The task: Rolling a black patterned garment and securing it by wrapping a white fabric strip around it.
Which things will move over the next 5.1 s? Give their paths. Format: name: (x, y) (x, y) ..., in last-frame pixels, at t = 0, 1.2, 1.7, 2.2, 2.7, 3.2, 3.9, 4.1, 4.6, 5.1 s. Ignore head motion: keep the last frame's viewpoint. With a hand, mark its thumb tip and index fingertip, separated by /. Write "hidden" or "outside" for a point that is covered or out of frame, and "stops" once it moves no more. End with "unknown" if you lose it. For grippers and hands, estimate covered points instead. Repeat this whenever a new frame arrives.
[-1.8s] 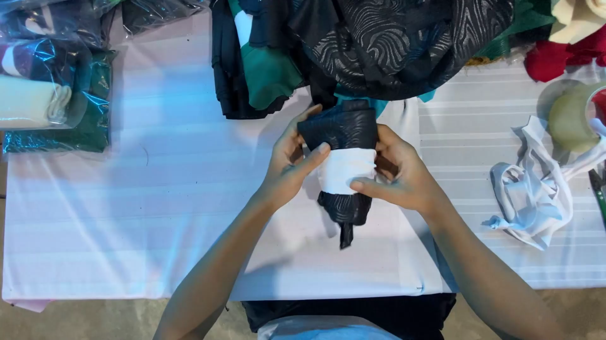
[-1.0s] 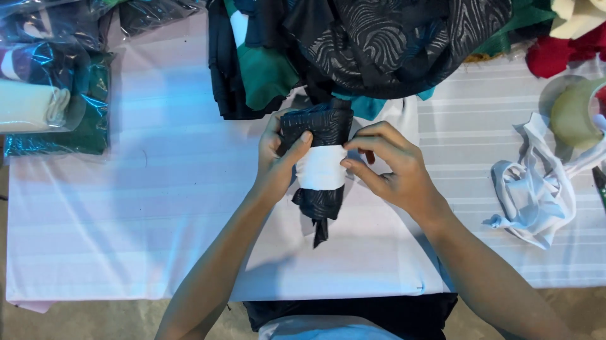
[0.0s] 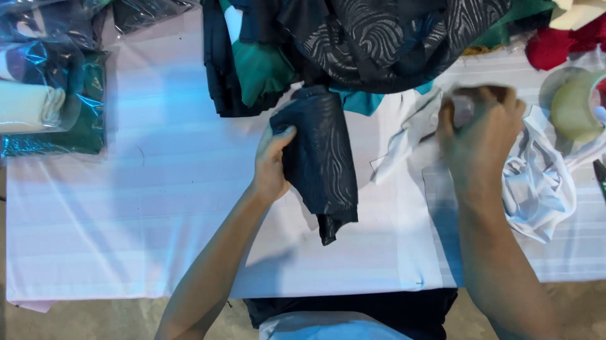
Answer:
black patterned garment: (320, 159) (347, 157) (329, 170) (301, 176) (278, 161) (307, 159) (271, 109) (291, 170) (294, 195) (309, 191)
wide white fabric strip: (417, 127) (430, 125) stops
left hand: (294, 128)/(303, 107) (331, 147)/(330, 143) (294, 127)/(306, 120) (290, 133)/(301, 122) (175, 106)/(175, 103) (168, 127)/(178, 114) (95, 132)/(91, 117) (110, 214)/(147, 191) (193, 167)/(197, 148) (227, 153)/(228, 146)
right hand: (450, 103)/(458, 90) (353, 177)/(368, 127) (365, 145)/(357, 138) (336, 206)/(329, 180) (388, 209)/(391, 203) (406, 141)/(415, 148) (454, 119)/(485, 104) (435, 198)/(438, 191) (332, 170)/(335, 165) (270, 146)/(269, 140)

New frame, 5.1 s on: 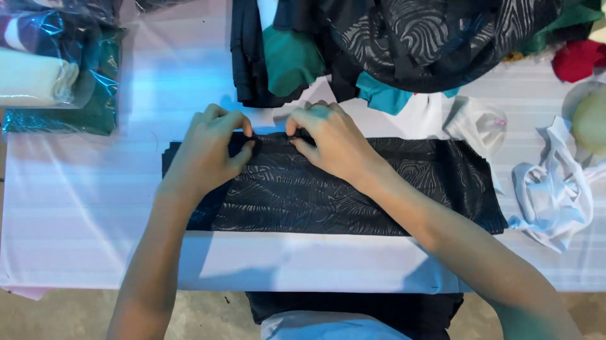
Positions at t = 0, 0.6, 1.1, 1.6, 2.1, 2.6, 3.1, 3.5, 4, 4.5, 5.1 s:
wide white fabric strip: (476, 125) (476, 125) (476, 125) (480, 127) (562, 79) (569, 86) stops
left hand: (247, 143)/(250, 135) (255, 190)/(250, 181) (269, 161)/(268, 157) (262, 173)/(264, 136) (258, 174)/(262, 136) (258, 173)/(258, 135) (263, 183)/(262, 139) (247, 173)/(243, 134) (225, 158)/(230, 148) (233, 169)/(232, 130) (205, 151)/(197, 129)
right hand: (293, 138)/(293, 132) (290, 194)/(294, 183) (294, 147)/(292, 127) (476, 132)/(469, 115) (553, 94)/(598, 72) (470, 173)/(487, 168) (433, 182)/(435, 144) (443, 173)/(441, 140) (457, 147)/(454, 135) (462, 192)/(463, 189) (481, 137)/(491, 121)

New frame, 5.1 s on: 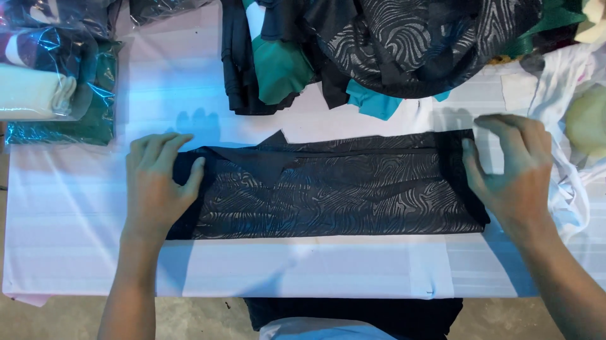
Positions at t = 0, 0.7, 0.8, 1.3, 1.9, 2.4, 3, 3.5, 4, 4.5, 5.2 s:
black patterned garment: (322, 188) (323, 188) (324, 188) (325, 192) (355, 196) (358, 189) (358, 188) (358, 186) (359, 188) (377, 188) (379, 186)
left hand: (199, 158)/(191, 137) (188, 193)/(148, 201) (186, 195)/(152, 201) (173, 180)/(159, 164) (265, 215)/(263, 200) (260, 195)/(221, 169) (261, 211)/(223, 180) (262, 188)/(229, 172) (254, 182)/(236, 160) (291, 178)/(270, 141) (325, 196)/(308, 147)
right hand: (472, 139)/(480, 122) (248, 210)/(235, 171) (243, 220)/(235, 172) (237, 213)/(233, 173) (279, 162)/(276, 152) (295, 184)/(312, 135) (319, 218)/(320, 175) (260, 224)/(277, 164) (257, 234)/(277, 162) (278, 250)/(300, 168) (304, 254)/(323, 171)

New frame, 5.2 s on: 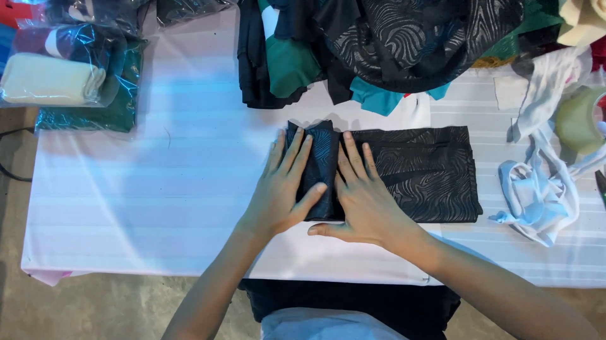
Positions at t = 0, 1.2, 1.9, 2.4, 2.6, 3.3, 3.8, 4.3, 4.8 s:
black patterned garment: (379, 175) (384, 173) (359, 170) (361, 169) (359, 170) (361, 176) (359, 174) (361, 173) (374, 170)
left hand: (328, 184)/(313, 139) (317, 170)/(284, 131) (330, 161)/(293, 118) (310, 168)/(289, 144) (323, 183)/(293, 154) (343, 198)/(347, 164) (327, 178)/(300, 146) (332, 176)/(294, 126) (368, 183)/(340, 131)
right hand: (307, 238)/(327, 163) (314, 235)/(319, 153) (331, 178)/(342, 156) (318, 179)/(347, 142) (324, 181)/(352, 142) (344, 132)/(342, 122) (360, 149)/(369, 144) (361, 176)/(359, 160) (382, 150)/(373, 165)

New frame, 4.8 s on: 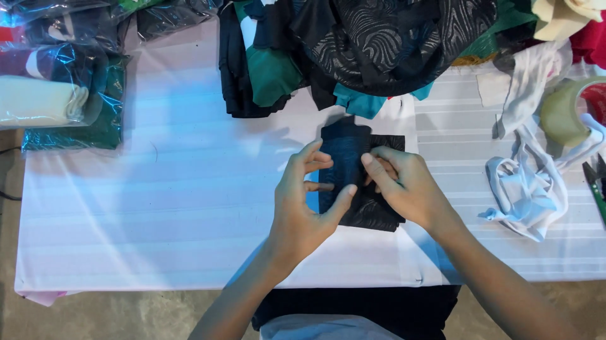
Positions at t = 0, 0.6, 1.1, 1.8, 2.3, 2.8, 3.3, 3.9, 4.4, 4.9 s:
black patterned garment: (358, 176) (370, 178) (374, 180) (381, 184) (360, 147) (343, 140) (340, 151) (351, 166) (349, 189) (345, 163)
long narrow white fabric strip: (527, 188) (527, 188) (527, 188) (527, 188) (527, 188) (527, 188) (527, 188) (520, 176) (479, 171) (409, 149)
left hand: (351, 189)/(321, 139) (382, 221)/(376, 170) (359, 198)/(356, 151) (379, 193)/(360, 153) (360, 158)/(351, 126) (344, 140)/(318, 102) (339, 153)/(328, 120) (354, 167)/(348, 129) (356, 171)/(346, 138) (316, 137)/(327, 140)
right hand: (366, 155)/(358, 170) (373, 182)/(392, 137) (380, 173)/(406, 125) (398, 178)/(406, 153) (368, 165)/(381, 136) (359, 144)/(369, 133) (401, 148)/(409, 136) (548, 108)/(551, 104) (305, 163)/(298, 130) (400, 165)/(394, 166)

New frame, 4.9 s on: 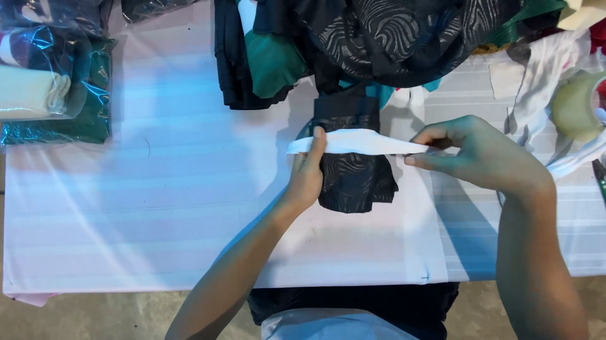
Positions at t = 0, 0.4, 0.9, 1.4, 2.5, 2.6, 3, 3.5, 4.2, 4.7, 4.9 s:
black patterned garment: (350, 159) (338, 141) (340, 149) (345, 150) (340, 178) (337, 202) (344, 164) (334, 150) (341, 138) (368, 107) (370, 101)
wide white fabric strip: (538, 77) (538, 77) (538, 77) (545, 64) (337, 140) (309, 152) (330, 143) (336, 154) (323, 143) (336, 136) (354, 139)
long narrow white fabric strip: (426, 149) (535, 140) (521, 155) (530, 158) stops
left hand: (321, 133)/(331, 134) (326, 124)/(333, 111) (343, 141)/(332, 116) (349, 144)/(340, 118) (279, 148)/(333, 117) (263, 164)/(290, 93) (321, 136)/(329, 126) (321, 149)/(317, 131) (335, 126)/(319, 98) (303, 112)/(317, 141) (293, 111)/(299, 173)
right hand: (411, 163)/(404, 164) (564, 80)/(535, 90) (536, 87)/(541, 85) (523, 88)/(544, 73) (351, 158)/(334, 83) (341, 174)/(315, 105) (357, 155)/(359, 116) (373, 149)/(365, 143) (355, 181)/(365, 135) (373, 138)/(391, 151) (393, 117)/(397, 117)

